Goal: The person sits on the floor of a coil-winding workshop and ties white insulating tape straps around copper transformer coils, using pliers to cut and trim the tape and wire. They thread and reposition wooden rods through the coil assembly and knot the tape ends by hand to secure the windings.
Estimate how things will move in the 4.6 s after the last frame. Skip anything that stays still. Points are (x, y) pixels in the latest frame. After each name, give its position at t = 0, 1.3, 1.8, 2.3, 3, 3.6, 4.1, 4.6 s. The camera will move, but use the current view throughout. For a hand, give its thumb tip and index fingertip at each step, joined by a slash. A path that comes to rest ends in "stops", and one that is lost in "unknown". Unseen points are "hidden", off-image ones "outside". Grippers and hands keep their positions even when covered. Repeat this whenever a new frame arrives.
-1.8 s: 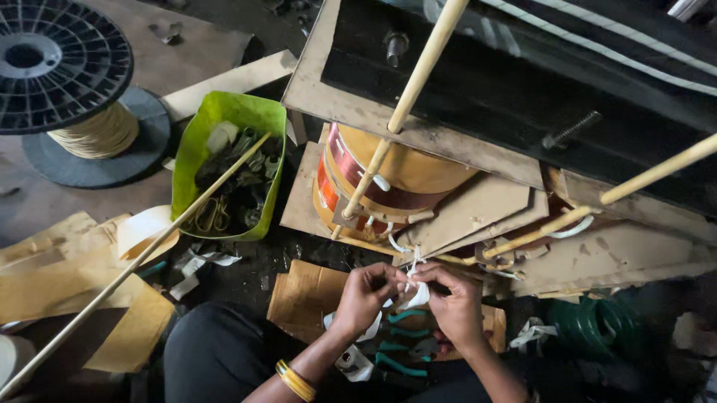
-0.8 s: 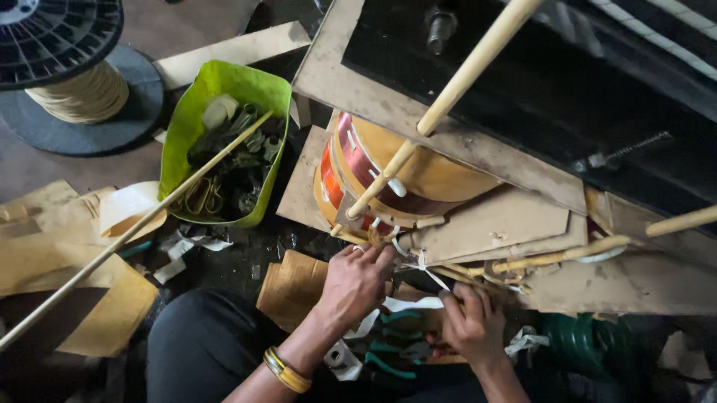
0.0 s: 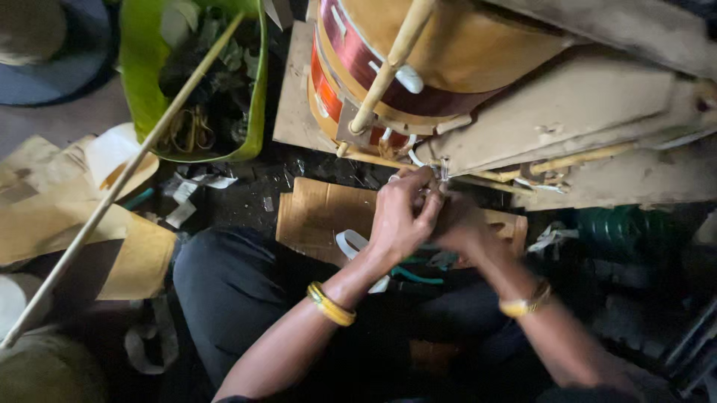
white cloth tape strip with roll: (354, 244) (355, 247) (349, 245) (348, 243) (382, 244) (394, 241) (369, 228) (366, 270)
teal-handled cutting pliers: (423, 261) (458, 206) (458, 196) (426, 238) (441, 236) stops
short white tape offcut: hidden hidden hidden (385, 181) (321, 181) stops
left hand: (445, 188)/(436, 186) (437, 185)/(441, 198) (435, 186)/(441, 198) (391, 180)/(401, 187) (385, 196)/(383, 193) (431, 178)/(426, 176) (374, 190)/(372, 177) (412, 158)/(412, 149)
right hand: (423, 230)/(425, 220) (449, 210)/(446, 206) (454, 200)/(449, 190) (433, 237)/(436, 217) (430, 190)/(426, 187) (459, 166)/(445, 147) (407, 168)/(401, 166) (428, 153)/(423, 133)

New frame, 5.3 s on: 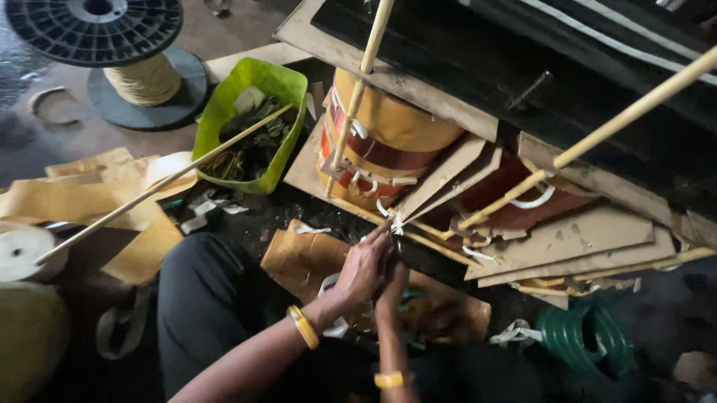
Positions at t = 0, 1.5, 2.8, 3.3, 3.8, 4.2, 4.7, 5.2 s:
white cloth tape strip with roll: (330, 287) (390, 234) (408, 248) (395, 257) (332, 284) (336, 283) (328, 276) (375, 282)
left hand: (387, 251)/(388, 242) (387, 235)/(378, 237) (372, 229)/(369, 236) (382, 263)/(393, 248) (392, 239)/(399, 241) (397, 247)/(404, 245) (388, 249)/(387, 247) (381, 226)/(382, 230)

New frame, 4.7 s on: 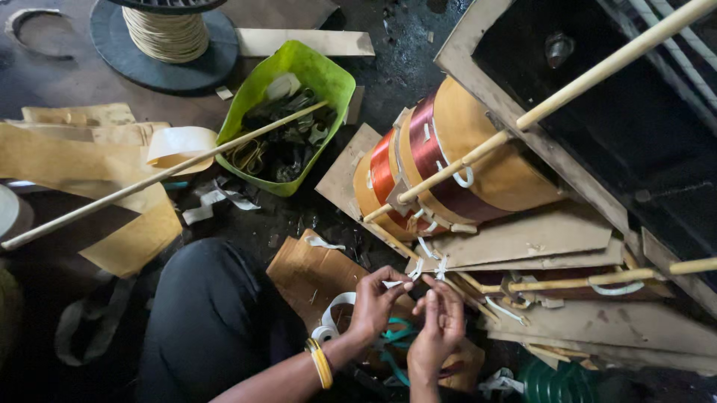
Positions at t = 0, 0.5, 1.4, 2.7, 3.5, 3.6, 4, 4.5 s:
white cloth tape strip with roll: (339, 302) (385, 316) (356, 322) (386, 314) (403, 386) (422, 365) (424, 349) (476, 300)
teal-handled cutting pliers: (397, 331) (397, 331) (398, 339) (422, 296) (403, 352) stops
short white tape offcut: hidden hidden hidden hidden (395, 293) (391, 293) (376, 291) (376, 291)
left hand: (409, 285)/(407, 283) (405, 260)/(404, 263) (420, 291)/(410, 276) (402, 284)/(409, 291) (412, 313)/(416, 298) (413, 298)/(413, 281) (485, 272)/(504, 259) (452, 350)/(448, 338)
right hand: (421, 295)/(421, 288) (428, 310)/(427, 308) (386, 352)/(396, 338) (413, 299)/(415, 289) (467, 352)/(461, 345) (504, 337)/(498, 334) (495, 289)/(506, 271) (457, 308)/(451, 308)

